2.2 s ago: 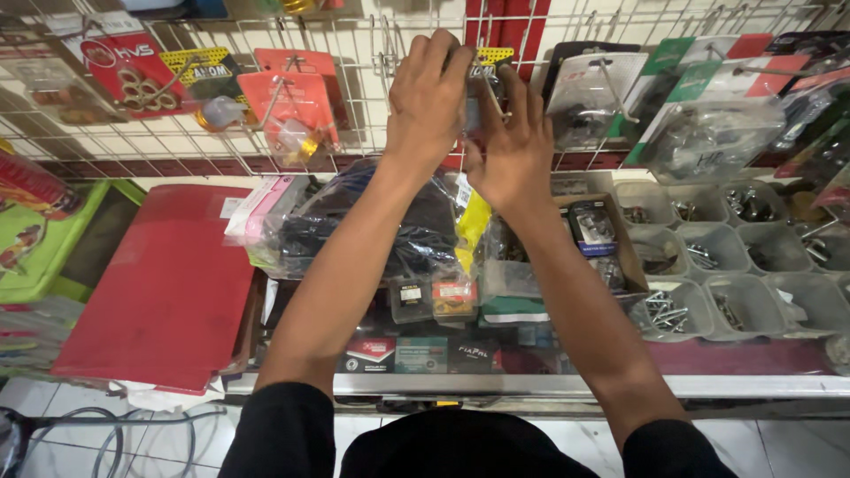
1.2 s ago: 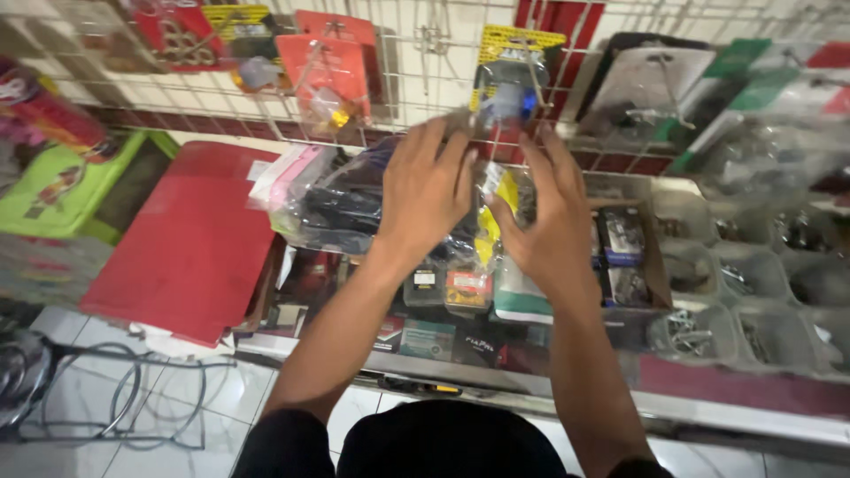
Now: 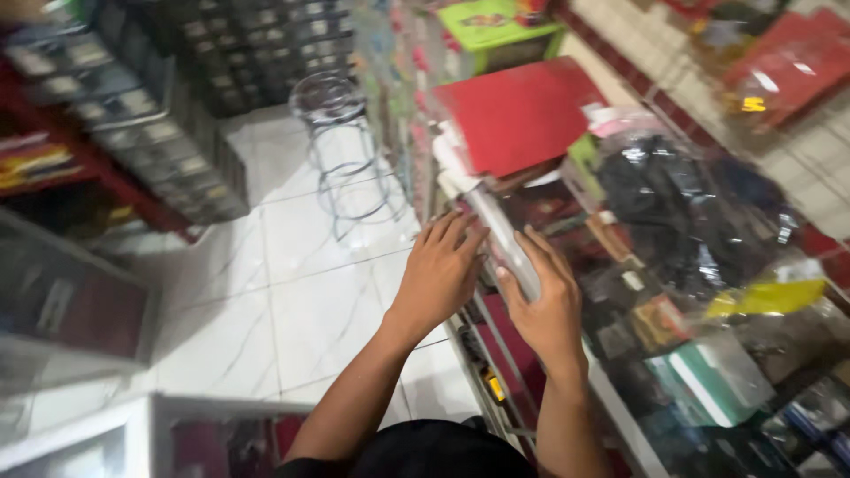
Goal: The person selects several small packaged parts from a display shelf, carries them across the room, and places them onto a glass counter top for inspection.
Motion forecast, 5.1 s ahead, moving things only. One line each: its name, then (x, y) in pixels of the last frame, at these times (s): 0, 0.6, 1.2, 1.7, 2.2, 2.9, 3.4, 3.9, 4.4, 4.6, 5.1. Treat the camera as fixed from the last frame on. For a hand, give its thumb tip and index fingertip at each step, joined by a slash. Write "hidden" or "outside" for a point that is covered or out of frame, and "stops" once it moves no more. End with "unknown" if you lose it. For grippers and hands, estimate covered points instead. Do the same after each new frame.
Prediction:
left hand: (480, 261)/(484, 229) (315, 379)/(303, 351) (259, 477)/(228, 464) outside outside outside unknown
right hand: (503, 270)/(518, 233) (337, 385)/(335, 340) outside/(239, 449) outside outside outside unknown

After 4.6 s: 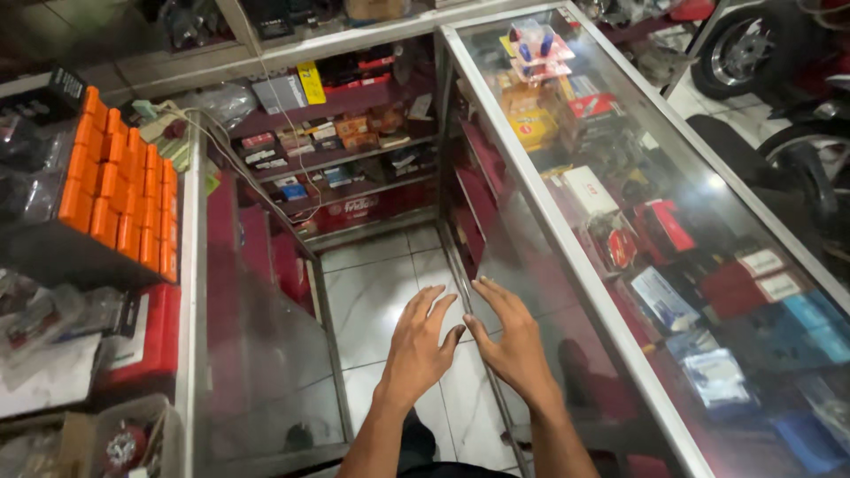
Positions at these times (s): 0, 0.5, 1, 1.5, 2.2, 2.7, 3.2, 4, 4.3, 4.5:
left hand: (460, 328)/(452, 294) (384, 243)/(379, 214) (349, 218)/(345, 194) (342, 160)/(338, 137) (386, 110)/(386, 87) (377, 81)/(380, 60) (356, 57)/(360, 37) (413, 33)/(420, 15) (437, 34)/(446, 16) (448, 34)/(460, 14)
right hand: (469, 318)/(476, 282) (398, 229)/(406, 197) (363, 202)/(370, 172) (358, 139)/(364, 114) (401, 89)/(408, 68) (386, 64)/(395, 44) (364, 47)/(376, 29) (423, 13)/outside (445, 21)/(459, 7) (455, 25)/(471, 11)

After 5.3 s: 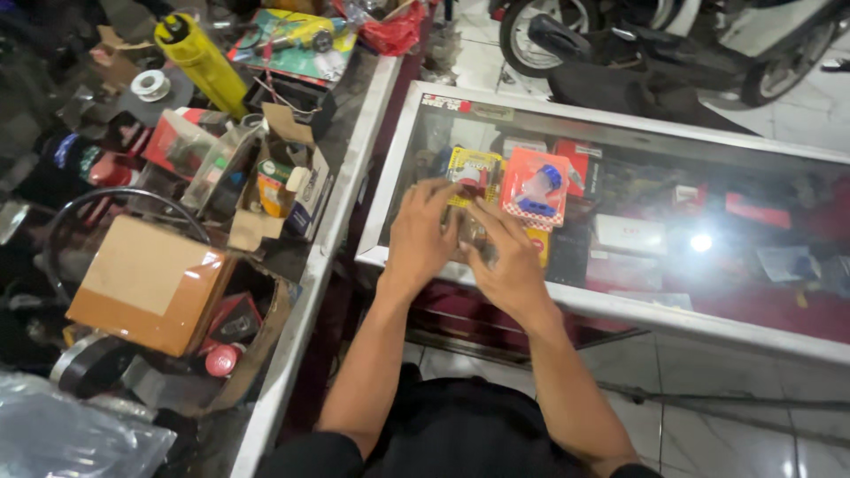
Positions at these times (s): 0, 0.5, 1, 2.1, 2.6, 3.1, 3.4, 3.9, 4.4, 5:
yellow ANOM blister pack with red fuel filter: (471, 175) (471, 170) (469, 177) (455, 190) (455, 183) (452, 192) (451, 199) (467, 241) (599, 313) outside
left hand: (456, 214)/(456, 186) (459, 162)/(440, 152) (462, 178)/(447, 169) (444, 162)/(445, 177) (448, 154)/(443, 158) (455, 168)/(452, 178) (450, 170)/(445, 187) (472, 200)/(469, 199) (609, 278)/(619, 271) outside
right hand: (467, 248)/(471, 202) (446, 222)/(465, 163) (449, 221)/(464, 173) (452, 226)/(488, 175) (456, 215)/(479, 163) (462, 180)/(466, 167) (463, 189)/(468, 174) (457, 263)/(507, 212) (594, 331)/(654, 289) outside

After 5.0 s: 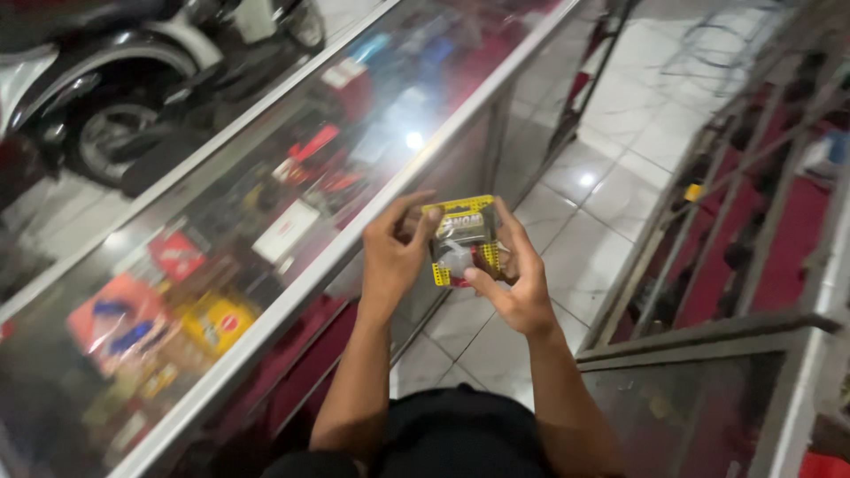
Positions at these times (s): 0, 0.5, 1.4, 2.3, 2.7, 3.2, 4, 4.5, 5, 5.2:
yellow ANOM blister pack with red fuel filter: (464, 242) (615, 225) (693, 114) outside outside outside outside outside outside outside
left hand: (438, 216)/(432, 194) (595, 264)/(593, 177) (664, 136)/(679, 79) (837, 91)/outside (836, 77)/outside outside outside outside outside outside
right hand: (470, 269)/(501, 198) (609, 250)/(665, 206) (679, 135)/(746, 111) outside outside outside outside outside outside outside

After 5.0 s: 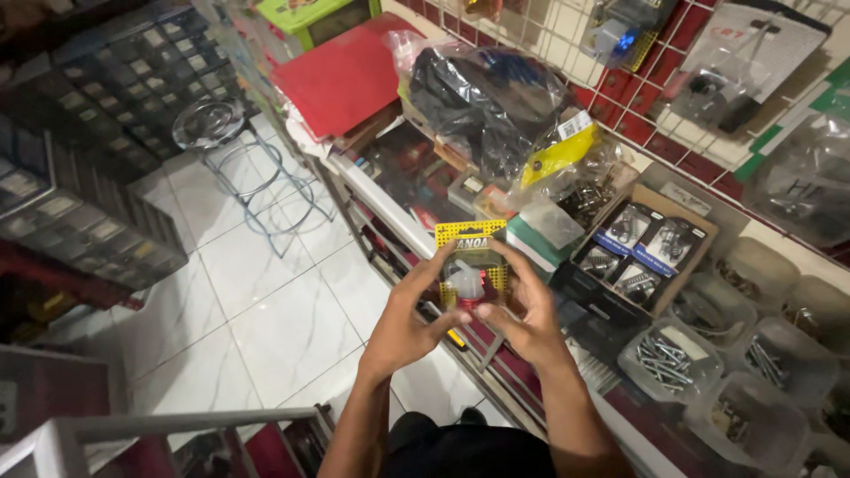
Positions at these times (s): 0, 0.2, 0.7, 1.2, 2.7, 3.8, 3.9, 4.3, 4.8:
yellow ANOM blister pack with red fuel filter: (471, 264) (472, 238) (458, 163) (445, 147) (561, 20) outside (598, 0) (600, 1) (605, 3)
left hand: (469, 317)/(453, 242) (465, 287)/(460, 215) (446, 218)/(456, 142) (426, 192)/(445, 128) (534, 62)/outside (589, 27)/outside (589, 31)/outside (591, 35)/outside (592, 39)/outside
right hand: (478, 309)/(493, 244) (476, 281)/(496, 223) (456, 215)/(494, 174) (445, 199)/(486, 164) (541, 79)/(610, 29) (594, 49)/outside (594, 51)/outside (588, 51)/outside (585, 53)/(660, 3)

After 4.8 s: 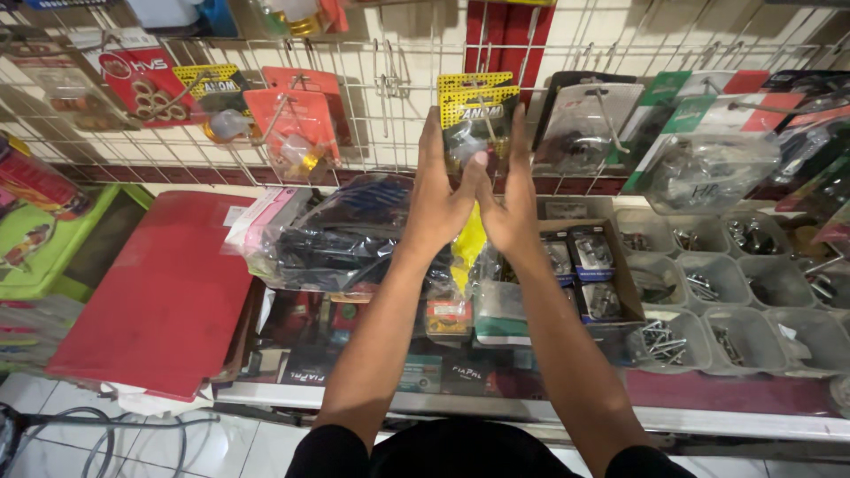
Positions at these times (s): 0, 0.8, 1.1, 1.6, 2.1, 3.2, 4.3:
left hand: (479, 157)/(434, 108) (477, 162)/(426, 119) (478, 167)/(429, 124) (462, 247)/(426, 196) (406, 350)/(370, 314) outside outside
right hand: (477, 168)/(526, 109) (476, 188)/(524, 125) (481, 195)/(526, 132) (497, 257)/(515, 208) (447, 339)/(435, 310) outside outside

